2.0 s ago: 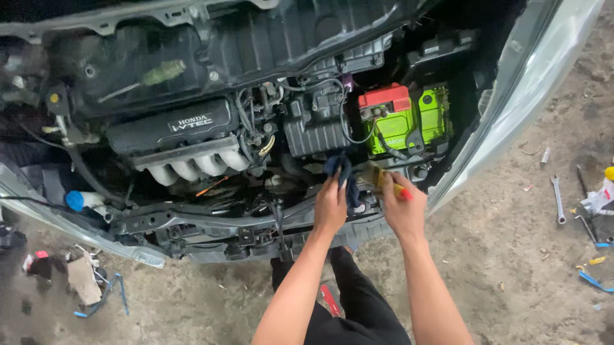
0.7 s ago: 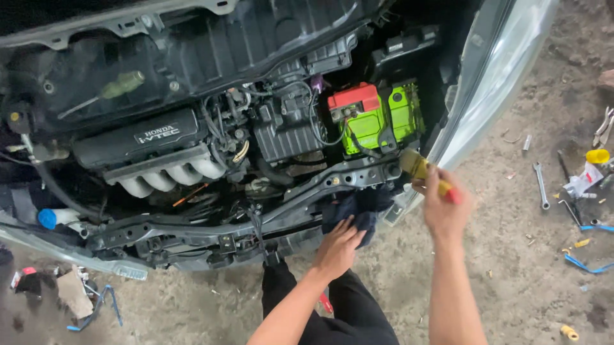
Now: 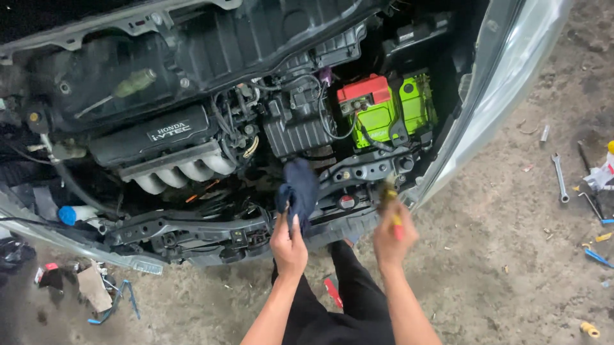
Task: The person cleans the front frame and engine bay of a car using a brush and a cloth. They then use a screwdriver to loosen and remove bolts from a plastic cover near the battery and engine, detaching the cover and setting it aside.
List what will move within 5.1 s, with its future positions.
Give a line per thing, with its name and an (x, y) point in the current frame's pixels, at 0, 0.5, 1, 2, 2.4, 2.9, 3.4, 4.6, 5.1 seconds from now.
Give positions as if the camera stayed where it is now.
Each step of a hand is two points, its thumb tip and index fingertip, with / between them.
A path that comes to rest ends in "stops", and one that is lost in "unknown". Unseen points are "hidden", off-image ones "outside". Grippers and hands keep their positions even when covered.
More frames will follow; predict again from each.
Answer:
dark blue cloth: (298, 190) (284, 199) (346, 156) (333, 245) (324, 239) (322, 244) (317, 240) (345, 205) (313, 228)
yellow paintbrush with red tip: (392, 208) (342, 217) (399, 223) (401, 208) (385, 207) (385, 214) (383, 223) (396, 225) (358, 226)
left hand: (293, 215)/(290, 201) (281, 224)/(275, 210) (369, 183)/(374, 166) (322, 268)/(328, 260) (313, 267)/(323, 253) (313, 270)/(320, 256) (312, 267)/(315, 254) (355, 228)/(354, 225) (310, 255)/(313, 249)
right hand: (392, 210)/(390, 204) (339, 217)/(340, 207) (404, 223)/(402, 219) (404, 204)/(398, 210) (383, 204)/(385, 196) (386, 210)/(380, 211) (381, 221)/(380, 211) (400, 222)/(393, 218) (362, 222)/(358, 220)

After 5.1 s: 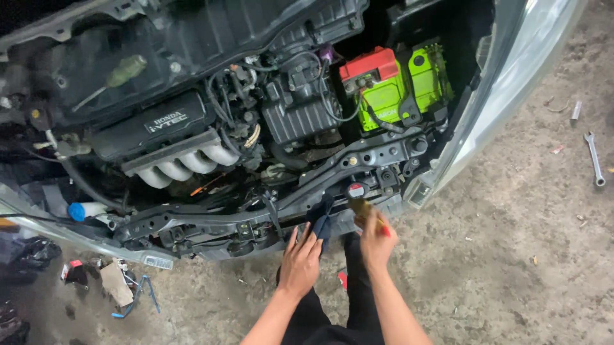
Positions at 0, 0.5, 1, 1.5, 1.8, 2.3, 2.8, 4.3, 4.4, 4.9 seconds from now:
dark blue cloth: (319, 218) (304, 224) (292, 231) (291, 238) (279, 249) (246, 256) (258, 214) (174, 218) (164, 224) (148, 229)
yellow paintbrush with red tip: (368, 215) (374, 201) (352, 204) (339, 225) (322, 227) (318, 237) (308, 239) (213, 252) (207, 249) (183, 252)
left hand: (316, 247)/(320, 240) (294, 253)/(301, 237) (286, 257)/(282, 245) (290, 265)/(285, 255) (277, 277)/(271, 267) (235, 284)/(234, 270) (263, 239)/(268, 229) (177, 239)/(181, 231) (165, 236)/(167, 227) (149, 246)/(148, 237)
right hand: (373, 210)/(368, 209) (381, 201)/(376, 197) (358, 200)/(351, 207) (338, 227)/(336, 217) (318, 230)/(322, 213) (318, 240)/(323, 231) (311, 241)/(315, 231) (211, 254)/(216, 242) (204, 252)/(208, 243) (181, 254)/(185, 241)

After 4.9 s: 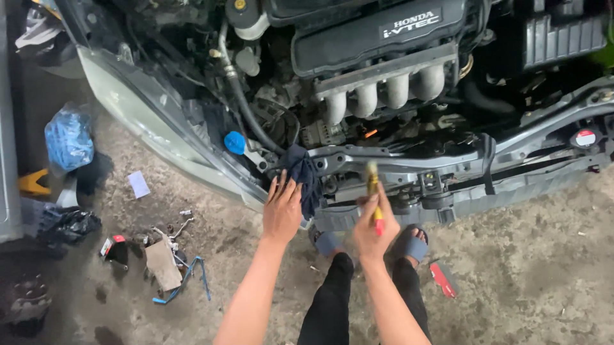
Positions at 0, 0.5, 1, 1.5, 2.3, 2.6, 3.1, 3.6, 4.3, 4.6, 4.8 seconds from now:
dark blue cloth: (300, 177) (297, 178) (291, 174) (309, 188) (241, 215) (234, 203) (347, 180) outside outside outside outside
yellow paintbrush with red tip: (375, 196) (321, 190) (367, 209) (344, 204) (263, 172) (274, 180) (377, 194) (524, 27) outside outside outside
left hand: (298, 197)/(300, 186) (297, 202)/(298, 183) (296, 196)/(295, 182) (316, 219)/(318, 211) (243, 234)/(236, 222) (245, 223)/(243, 212) (351, 192)/(346, 178) outside outside outside outside
right hand: (374, 198)/(376, 184) (315, 195)/(314, 185) (365, 212)/(370, 198) (341, 203)/(337, 194) (262, 176)/(257, 163) (272, 181)/(265, 173) (366, 194)/(365, 174) (511, 78)/(523, 15) outside outside outside

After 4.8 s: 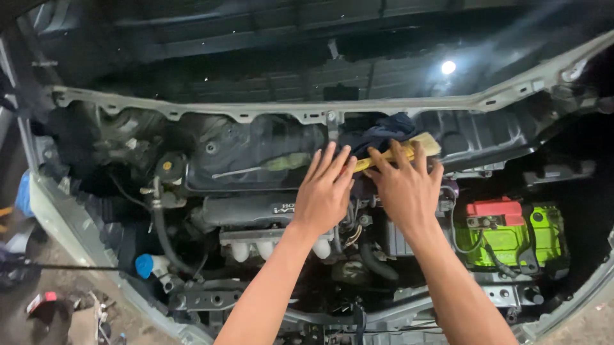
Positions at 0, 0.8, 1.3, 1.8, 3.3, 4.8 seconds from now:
green-handled screwdriver: (263, 167) (247, 199) (395, 283) (385, 246) (386, 211) (381, 226)
left hand: (351, 178)/(356, 158) (302, 201)/(306, 199) (327, 238)/(325, 215) (338, 227)/(336, 190) (348, 227)/(336, 193) (342, 225)/(337, 190)
right hand: (370, 170)/(372, 149) (329, 212)/(310, 182) (402, 314)/(410, 299) (389, 270)/(391, 247) (394, 224)/(382, 209) (380, 238)/(390, 225)

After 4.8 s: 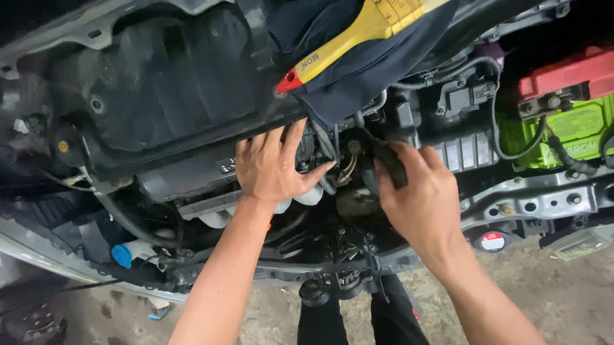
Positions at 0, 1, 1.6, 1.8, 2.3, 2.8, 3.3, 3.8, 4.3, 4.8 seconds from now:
green-handled screwdriver: (380, 150) (386, 147) (394, 161) (386, 160) (376, 161) (371, 157) (365, 161) (368, 161) (359, 165) (362, 159)
right hand: (380, 168)/(392, 146) (393, 175)/(411, 151) (402, 183)/(419, 188) (401, 189)/(413, 170) (387, 173)/(407, 194) (369, 176)/(384, 157) (372, 189)/(380, 159) (372, 187)/(385, 166) (356, 186)/(376, 179) (366, 173)/(372, 170)

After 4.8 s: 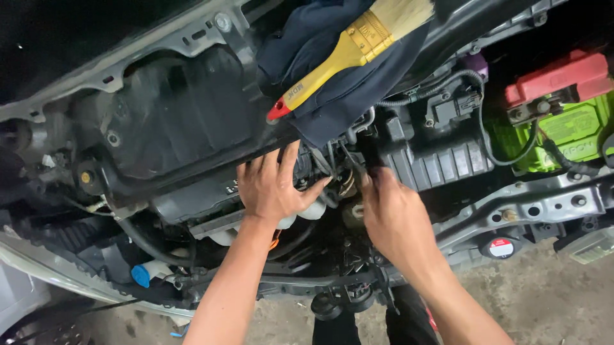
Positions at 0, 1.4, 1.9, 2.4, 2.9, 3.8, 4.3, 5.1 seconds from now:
green-handled screwdriver: (359, 172) (370, 181) (448, 146) (425, 134) (443, 137) (426, 120) (420, 124) (436, 133)
left hand: (322, 178)/(297, 137) (328, 176)/(295, 140) (377, 145)/(353, 121) (372, 134)/(357, 106) (368, 134)/(356, 107) (369, 135)/(357, 119) (368, 135)/(355, 114) (366, 131)/(357, 112)
right hand: (363, 186)/(371, 182) (371, 200)/(381, 178) (465, 178)/(466, 140) (429, 151)/(427, 120) (473, 166)/(460, 133) (457, 150)/(431, 120) (444, 160)/(429, 130) (457, 164)/(447, 116)

